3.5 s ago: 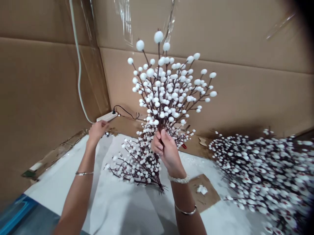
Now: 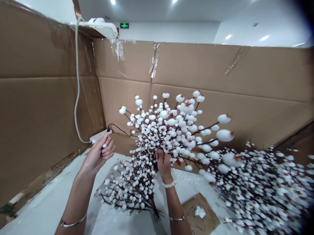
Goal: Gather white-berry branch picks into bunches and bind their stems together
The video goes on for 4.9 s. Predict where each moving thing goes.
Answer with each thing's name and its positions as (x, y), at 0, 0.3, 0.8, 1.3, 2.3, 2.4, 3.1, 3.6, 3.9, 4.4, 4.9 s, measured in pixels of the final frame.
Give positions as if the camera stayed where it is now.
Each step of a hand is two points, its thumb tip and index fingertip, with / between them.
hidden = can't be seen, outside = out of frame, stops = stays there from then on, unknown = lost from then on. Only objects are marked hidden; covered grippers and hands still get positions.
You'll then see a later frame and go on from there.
large bunch of white-berry branches: (169, 127) (172, 119) (167, 116) (167, 114) (162, 113) stops
pair of loose white berries: (104, 146) (105, 148) (120, 149) (121, 153) (126, 171) (127, 171) (125, 172) (113, 169) (117, 169) (126, 175) (128, 153)
left hand: (109, 134)/(107, 145) (110, 134)/(106, 148) (116, 140)/(126, 139) (124, 148)/(128, 145) (136, 178)/(130, 169) (137, 177)/(132, 170) (131, 177)/(129, 163) (100, 165)/(121, 174) (111, 164)/(127, 175) (125, 181)/(133, 168) (128, 151)/(130, 151)

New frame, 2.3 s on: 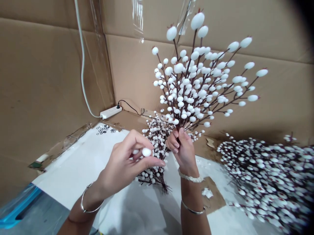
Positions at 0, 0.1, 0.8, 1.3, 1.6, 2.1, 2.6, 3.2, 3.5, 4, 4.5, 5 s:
pair of loose white berries: (144, 152) (145, 152) (145, 154) (133, 152) (138, 153) (149, 160) (147, 132) (146, 137) (147, 139) (148, 139) (145, 140) (153, 141)
left hand: (156, 161)/(149, 151) (156, 160)/(152, 152) (151, 161)/(152, 145) (116, 147)/(142, 159) (130, 145)/(150, 161) (148, 167)/(158, 152) (146, 129)/(150, 129) (147, 127)/(151, 124) (150, 134)/(153, 125) (153, 132)/(166, 135) (153, 131)/(152, 139) (160, 145)/(166, 130)

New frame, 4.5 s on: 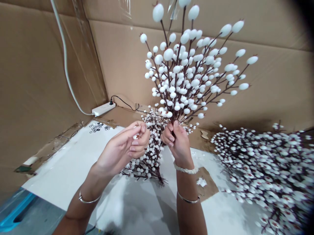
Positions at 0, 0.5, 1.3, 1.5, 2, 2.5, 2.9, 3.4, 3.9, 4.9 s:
large bunch of white-berry branches: (185, 72) (185, 73) (185, 73) (185, 73) (185, 73) (185, 73) (185, 72) (185, 72) (211, 70) outside
pair of loose white berries: (135, 136) (144, 137) (136, 136) (133, 130) (132, 132) (144, 147) (153, 163) (163, 182) (167, 178) hidden
left hand: (143, 126)/(143, 135) (152, 140)/(158, 125) (136, 121)/(156, 134) (136, 120)/(143, 129) (132, 130)/(149, 127) (153, 151)/(166, 134) (151, 151)/(174, 144) (164, 172)/(191, 186) (181, 192)/(181, 188) (181, 156)/(177, 158)
right hand: (174, 120)/(171, 131) (175, 120)/(171, 132) (175, 120)/(171, 131) (174, 120)/(170, 132) (175, 120)/(171, 131) (175, 120)/(171, 131) (175, 120)/(171, 131) (176, 120)/(171, 131) (191, 119)/(184, 130) outside

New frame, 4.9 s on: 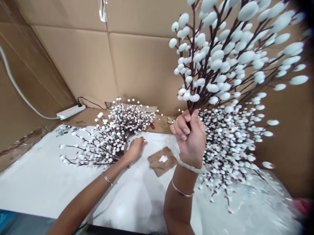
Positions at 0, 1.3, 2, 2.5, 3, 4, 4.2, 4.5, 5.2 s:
large bunch of white-berry branches: (221, 55) (132, 69) (103, 78) (100, 74) (123, 68) (155, 63) (156, 62) (157, 60) (130, 70)
white power strip: (71, 112) (71, 112) (71, 112) (71, 112) (71, 112) (68, 103) (67, 101) (69, 109) (56, 104)
left hand: (146, 143)/(144, 144) (123, 121)/(131, 117) (106, 120)/(110, 137) (103, 114)/(116, 131) (91, 113)/(97, 109) unknown
right hand: (196, 106)/(187, 122) (134, 112)/(133, 125) (110, 123)/(118, 130) (111, 123)/(113, 131) (127, 115)/(129, 125) (148, 108)/(148, 118) (148, 108)/(148, 117) (150, 107)/(150, 117) (130, 112)/(131, 123)

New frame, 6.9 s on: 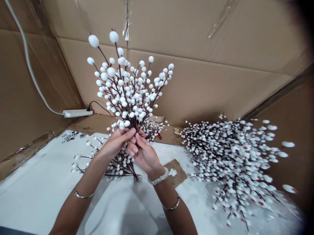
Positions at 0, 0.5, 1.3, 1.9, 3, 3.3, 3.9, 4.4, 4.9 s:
large bunch of white-berry branches: (130, 91) (128, 90) (137, 89) (133, 88) (131, 91) (141, 89) (176, 93) (193, 102) (207, 104)
left hand: (138, 130)/(135, 141) (136, 132)/(132, 144) (139, 133)/(142, 135) (139, 135)/(144, 135) (138, 136)/(138, 143) (137, 136)/(141, 132) (109, 140)/(85, 168) (126, 143)/(108, 164) (106, 125)/(95, 138)
right hand: (134, 131)/(135, 141) (133, 135)/(137, 139) (136, 132)/(137, 141) (135, 135)/(138, 144) (134, 135)/(133, 146) (142, 131)/(140, 142) (166, 123)/(164, 136) (180, 122)/(179, 134) (189, 121)/(188, 133)

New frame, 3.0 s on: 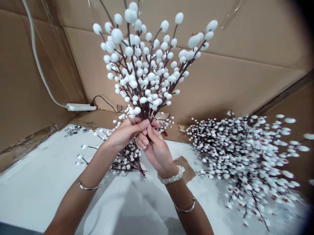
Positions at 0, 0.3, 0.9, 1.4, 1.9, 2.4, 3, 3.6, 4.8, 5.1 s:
large bunch of white-berry branches: (146, 72) (156, 71) (196, 74) (215, 83) (232, 85) (226, 81) (234, 79) (261, 73) (275, 69) (272, 69)
smaller bunch of white-berry branches: (118, 154) (118, 154) (118, 154) (118, 154) (118, 154) (118, 154) (118, 154) (108, 151) (81, 115) (88, 113)
left hand: (153, 121)/(150, 132) (152, 122)/(152, 120) (126, 118)/(98, 150) (142, 126)/(121, 149) (114, 113)/(103, 127) (94, 127)/(83, 114) (86, 121)/(73, 106) (145, 171)/(150, 170) (100, 136)/(102, 141) (98, 132)/(102, 135)
right hand: (145, 123)/(146, 134) (153, 121)/(153, 131) (180, 111)/(178, 124) (196, 109)/(196, 121) (206, 109)/(206, 121) (201, 111)/(200, 119) (204, 111)/(200, 119) (216, 111)/(213, 121) (221, 112)/(218, 121) (222, 110)/(215, 121)

